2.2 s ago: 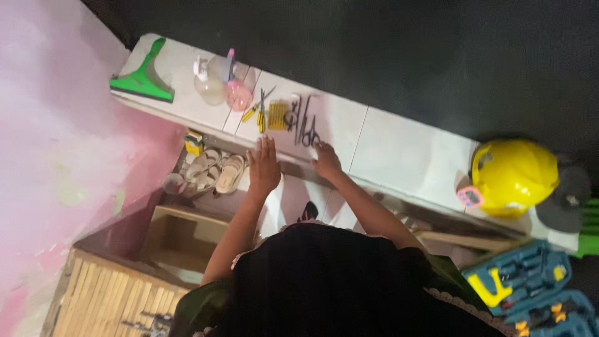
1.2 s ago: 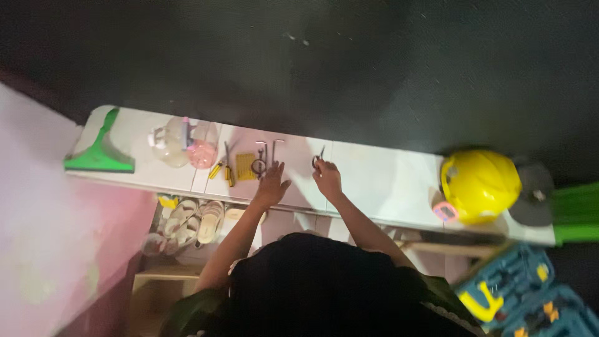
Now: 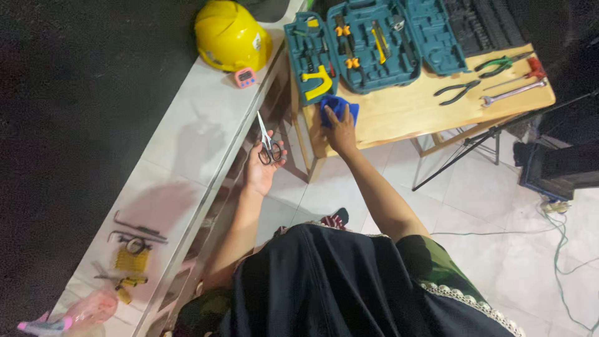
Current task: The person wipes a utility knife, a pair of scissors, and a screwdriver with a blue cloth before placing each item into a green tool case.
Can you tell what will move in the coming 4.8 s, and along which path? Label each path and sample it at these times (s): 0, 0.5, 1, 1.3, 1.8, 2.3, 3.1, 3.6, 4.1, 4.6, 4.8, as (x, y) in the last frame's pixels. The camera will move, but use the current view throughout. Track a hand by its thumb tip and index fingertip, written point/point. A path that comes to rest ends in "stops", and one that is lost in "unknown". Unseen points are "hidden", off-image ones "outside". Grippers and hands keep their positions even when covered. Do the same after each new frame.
black-handled scissors: (268, 143) (326, 121) (387, 105) (425, 121) (447, 120) (466, 128) (459, 105) (480, 114) (453, 118) (474, 103) (443, 100)
blue cloth: (339, 111) (343, 122) (438, 85) (471, 94) (524, 88) (507, 105) (509, 124) (533, 124) (500, 126) (514, 120) (515, 120)
left hand: (259, 143)/(270, 133) (319, 121)/(327, 112) (377, 101)/(388, 98) (420, 108)/(428, 107) (440, 110)/(447, 117) (460, 127)/(458, 133) (464, 103)/(468, 100) (481, 102)/(492, 95) (441, 92)/(447, 106) (470, 93)/(468, 85) (444, 95)/(450, 101)
right hand: (324, 130)/(326, 108) (340, 128)/(353, 113) (414, 106)/(423, 91) (437, 109)/(438, 85) (527, 74)/(527, 64) (490, 95)/(510, 77) (459, 135)/(470, 116) (480, 127)/(506, 105) (453, 136)/(466, 118) (465, 131)/(478, 111) (460, 134)/(470, 114)

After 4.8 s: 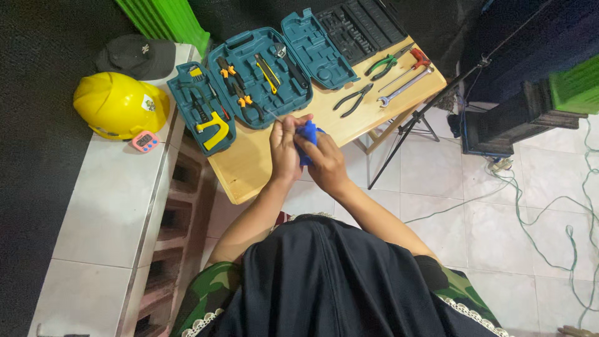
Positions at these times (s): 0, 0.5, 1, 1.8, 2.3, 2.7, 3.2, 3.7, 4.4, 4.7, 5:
black-handled scissors: (284, 125) (279, 126) (296, 121) (290, 130) (308, 158) (268, 131) (256, 144) (250, 145) (241, 161) (217, 151) (223, 134)
blue cloth: (306, 140) (324, 142) (314, 139) (333, 152) (332, 125) (291, 150) (287, 154) (294, 148) (276, 168) (260, 157) (258, 161)
left hand: (287, 119)/(297, 122) (265, 110)/(282, 99) (292, 126)/(304, 115) (287, 127)/(300, 131) (307, 158)/(309, 166) (268, 137)/(279, 131) (250, 143)/(262, 139) (246, 139)/(259, 113) (236, 154)/(245, 153) (216, 149)/(221, 149) (220, 134)/(224, 125)
right hand: (307, 153)/(298, 136) (313, 137)/(320, 122) (309, 131)/(309, 120) (326, 134)/(327, 127) (328, 115)/(331, 99) (286, 152)/(281, 130) (283, 153)/(281, 137) (287, 147)/(283, 133) (261, 143)/(261, 151) (244, 156)/(251, 139) (238, 135)/(237, 132)

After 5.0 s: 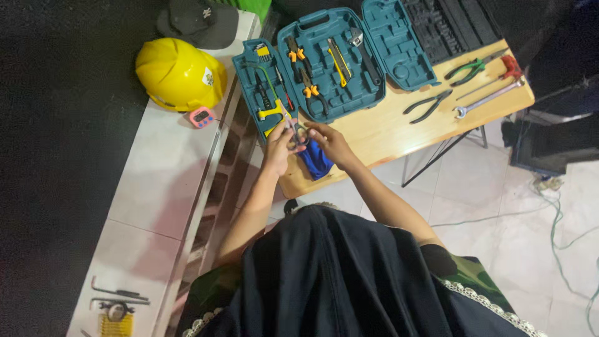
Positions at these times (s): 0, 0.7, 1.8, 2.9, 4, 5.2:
black-handled scissors: (294, 130) (341, 94) (337, 91) (335, 90) hidden hidden
left hand: (291, 129)/(296, 120) (332, 117)/(320, 92) (335, 108)/(327, 94) (333, 108)/(327, 94) (203, 286)/(165, 303) (127, 331)/outside
right hand: (311, 134)/(308, 129) (353, 108)/(351, 99) (345, 100)/(345, 86) (344, 105)/(344, 90) (200, 243)/(178, 227) (137, 297)/(123, 301)

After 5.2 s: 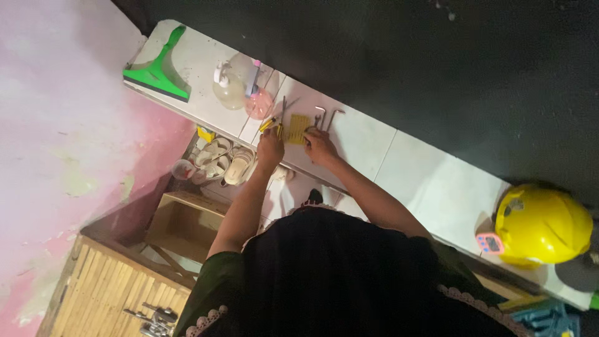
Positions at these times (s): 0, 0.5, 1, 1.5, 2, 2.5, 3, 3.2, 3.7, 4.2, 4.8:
yellow-handled screwdriver: (281, 124) (277, 126) (296, 108) (344, 184) (434, 301) outside outside outside outside outside outside
left hand: (281, 139)/(276, 125) (279, 135)/(277, 129) (295, 127)/(296, 117) (333, 197)/(338, 181) (409, 298)/(419, 287) outside outside outside outside outside outside
right hand: (307, 148)/(305, 134) (306, 151)/(305, 136) (307, 131)/(311, 119) (334, 196)/(341, 187) (420, 301)/(420, 295) outside outside outside outside outside outside

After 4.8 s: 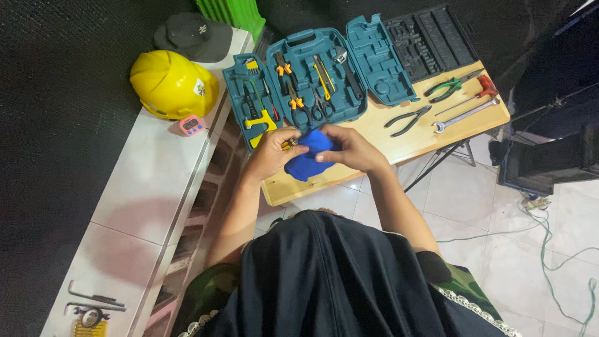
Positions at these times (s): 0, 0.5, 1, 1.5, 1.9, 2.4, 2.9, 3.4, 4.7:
blue cloth: (311, 154) (320, 121) (324, 142) (324, 153) (321, 148) (336, 135) (335, 132) (327, 138) (335, 131)
yellow-handled screwdriver: (292, 141) (300, 129) (299, 127) (308, 143) (295, 131) (299, 136) (317, 147) (317, 136) (328, 131)
left hand: (307, 151)/(305, 141) (315, 133)/(316, 118) (319, 135)/(313, 109) (324, 146)/(314, 135) (312, 137)/(308, 130) (313, 140)/(310, 141) (328, 154)/(317, 147) (316, 140)/(314, 154) (324, 149)/(314, 138)
right hand: (319, 157)/(315, 140) (324, 129)/(322, 121) (321, 136)/(340, 96) (330, 135)/(336, 126) (339, 128)/(333, 109) (336, 128)/(340, 108) (327, 124)/(336, 119) (335, 121)/(326, 106) (339, 109)/(332, 112)

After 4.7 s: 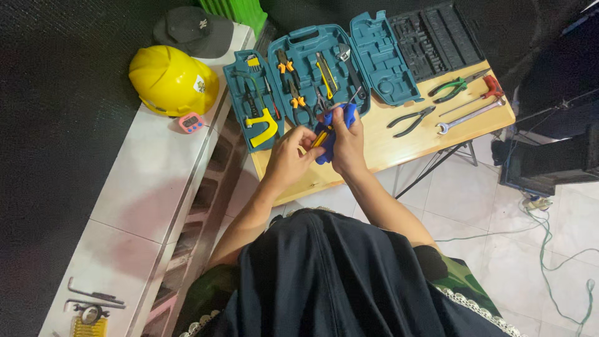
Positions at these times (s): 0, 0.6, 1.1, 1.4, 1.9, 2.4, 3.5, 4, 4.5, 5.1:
blue cloth: (335, 132) (336, 134) (335, 139) (338, 138) (340, 143) (339, 149) (314, 148) (328, 172) (333, 150) (341, 142)
yellow-handled screwdriver: (328, 131) (330, 134) (327, 133) (331, 135) (331, 138) (328, 143) (300, 139) (298, 144) (302, 134) (293, 130)
left hand: (324, 149)/(313, 139) (323, 151)/(318, 143) (320, 149)/(318, 142) (321, 153)/(324, 145) (313, 144)/(319, 141) (309, 142)/(315, 135) (298, 124)/(298, 121) (280, 121)/(286, 116) (298, 127)/(299, 125) (291, 129)/(291, 125)
right hand: (339, 109)/(332, 112) (339, 110)/(332, 112) (333, 118)/(330, 115) (337, 118)/(333, 114) (336, 127)/(333, 121) (333, 137)/(329, 129) (302, 149)/(307, 133) (311, 162)/(300, 153) (308, 144)/(316, 131) (323, 130)/(331, 127)

